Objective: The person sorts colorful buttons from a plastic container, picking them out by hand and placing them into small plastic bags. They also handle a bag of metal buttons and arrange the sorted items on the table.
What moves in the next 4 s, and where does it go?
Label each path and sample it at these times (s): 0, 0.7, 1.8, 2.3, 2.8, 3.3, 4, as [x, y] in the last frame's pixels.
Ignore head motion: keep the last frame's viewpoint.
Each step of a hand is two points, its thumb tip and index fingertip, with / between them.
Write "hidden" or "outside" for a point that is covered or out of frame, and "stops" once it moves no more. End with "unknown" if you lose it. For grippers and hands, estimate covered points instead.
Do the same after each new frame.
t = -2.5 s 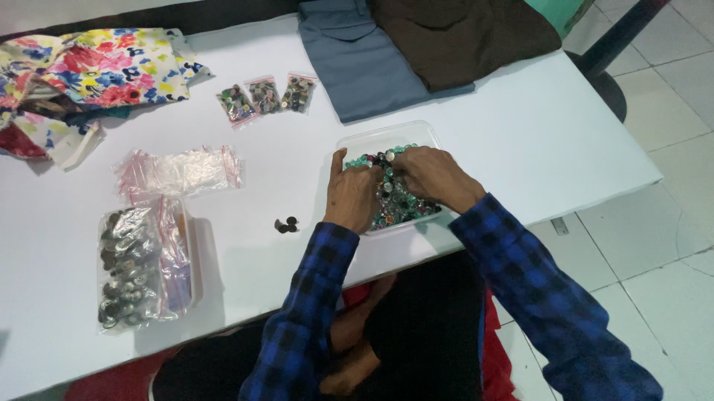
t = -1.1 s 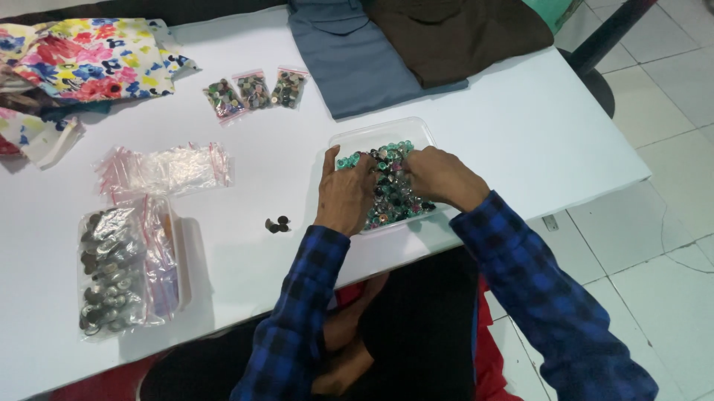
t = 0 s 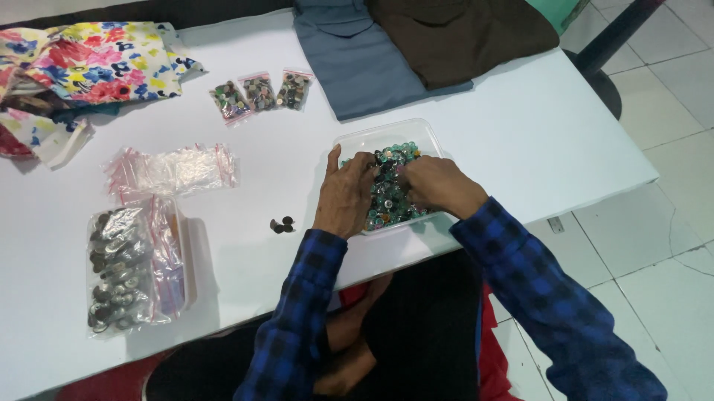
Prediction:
right hand: [411, 195]/[407, 189] [399, 186]/[390, 180] [374, 212]/[370, 207] [401, 180]/[394, 176] [395, 213]/[399, 221] [412, 172]/[391, 168] [372, 188]/[371, 188]

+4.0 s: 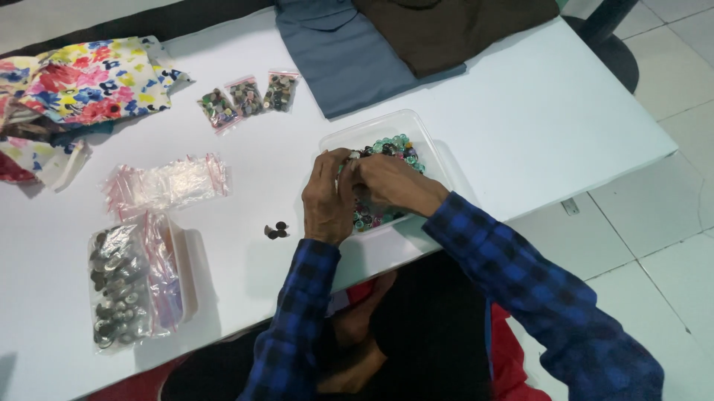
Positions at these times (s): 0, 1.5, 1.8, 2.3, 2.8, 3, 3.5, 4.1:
dark round button: hidden hidden hidden hidden hidden hidden [259, 256] [273, 248]
left hand: [350, 163]/[352, 153] [346, 163]/[345, 152] [347, 163]/[347, 154] [347, 162]/[346, 153] [349, 168]/[346, 159] [342, 183]/[341, 174] [263, 267]/[249, 256] [276, 252]/[270, 243]
right hand: [363, 186]/[361, 185] [376, 185]/[376, 183] [370, 193]/[378, 192] [365, 185]/[370, 185] [355, 166]/[347, 162] [343, 174]/[333, 167] [283, 249]/[277, 250] [284, 248]/[280, 243]

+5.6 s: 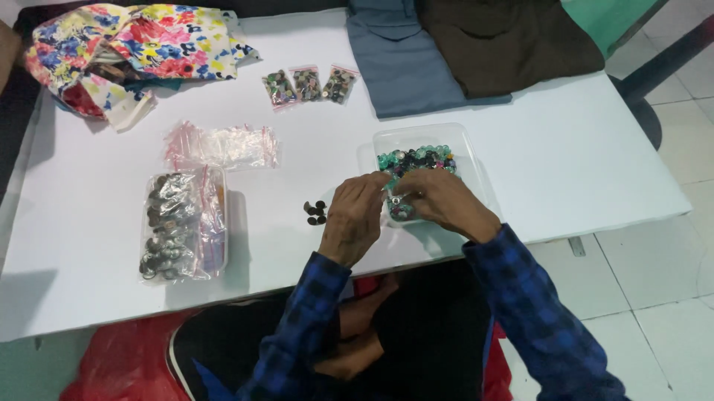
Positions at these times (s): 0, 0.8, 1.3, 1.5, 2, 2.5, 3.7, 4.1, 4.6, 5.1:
dark round button: hidden hidden hidden hidden hidden hidden hidden hidden [322, 224] [307, 236]
dark round button: hidden hidden hidden hidden hidden hidden hidden hidden [336, 222] [318, 232]
left hand: [386, 192]/[391, 178] [390, 182]/[398, 171] [401, 183]/[409, 172] [400, 185]/[406, 179] [398, 182]/[403, 180] [398, 175]/[400, 172] [401, 173]/[399, 172] [400, 174]/[397, 175] [324, 230]/[321, 226] [307, 238]/[307, 234]
right hand: [404, 199]/[395, 195] [411, 186]/[407, 178] [416, 179]/[412, 166] [417, 177]/[412, 165] [419, 191]/[407, 185] [415, 201]/[408, 199] [413, 200]/[419, 198] [416, 171]/[409, 163] [347, 218]/[338, 217] [324, 231]/[321, 228]

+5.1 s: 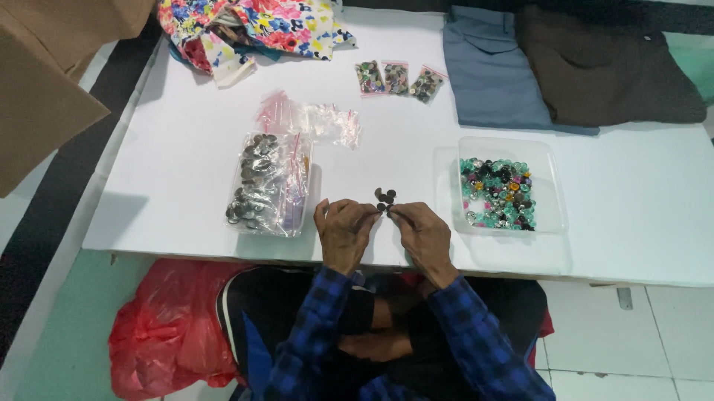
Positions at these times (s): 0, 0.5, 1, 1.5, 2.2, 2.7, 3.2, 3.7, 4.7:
small clear zip bag: hidden hidden hidden [340, 140] [366, 168] [381, 179] [387, 189] [387, 189] [400, 208]
left hand: [376, 215]/[376, 212] [380, 216]/[375, 211] [349, 198]/[351, 191] [344, 187]/[340, 156] [365, 167]/[345, 145] [383, 187]/[364, 170] [406, 200]/[359, 176] [417, 204]/[398, 199] [388, 204]/[389, 203]
right hand: [395, 212]/[393, 208] [391, 215]/[395, 205] [399, 202]/[397, 193] [352, 154]/[354, 149] [386, 147]/[374, 140] [390, 193]/[384, 189] [412, 199]/[409, 198] [414, 205]/[404, 199] [430, 210]/[411, 214]

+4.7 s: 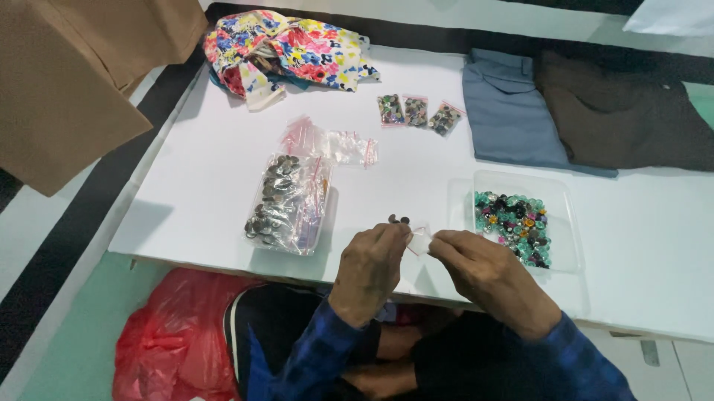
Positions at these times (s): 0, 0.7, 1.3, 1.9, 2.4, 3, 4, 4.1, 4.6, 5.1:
small clear zip bag: [417, 242] [424, 268] [412, 279] [378, 259] [367, 240] [374, 232] stops
left hand: [406, 237]/[406, 236] [403, 273]/[418, 274] [391, 295]/[404, 291] [368, 260]/[370, 259] [355, 243]/[362, 236] [361, 235]/[361, 228] stops
right hand: [447, 247]/[428, 248] [454, 290]/[432, 269] [435, 302]/[418, 287] [422, 249]/[407, 236] [407, 230]/[401, 217] [416, 228]/[408, 224] [411, 242]/[407, 231] [407, 248]/[400, 236] [399, 248]/[391, 239] [392, 247]/[394, 238]

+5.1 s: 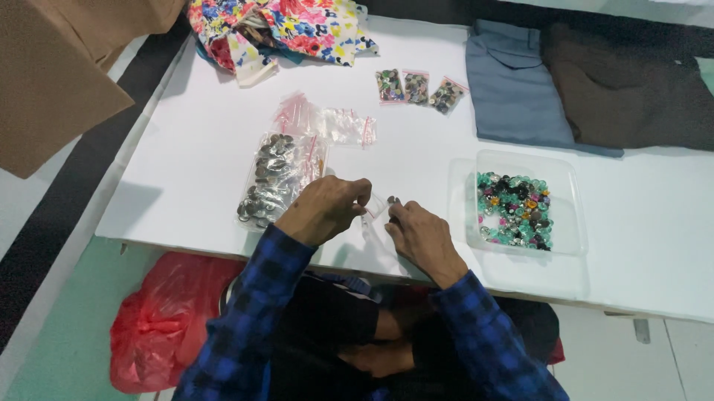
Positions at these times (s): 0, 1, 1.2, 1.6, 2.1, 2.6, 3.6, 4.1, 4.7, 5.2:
small cluster of dark buttons: [394, 202] [394, 202] [394, 202] [396, 202] [411, 205] [410, 206] hidden hidden hidden hidden
right hand: [390, 225]/[392, 216] [386, 208]/[382, 190] [407, 197]/[403, 188] [397, 210]/[399, 198] [411, 211]/[412, 194] [412, 212]/[418, 193] [405, 209]/[406, 204] [389, 204]/[390, 202] [389, 202]/[390, 190] [375, 223]/[381, 180]

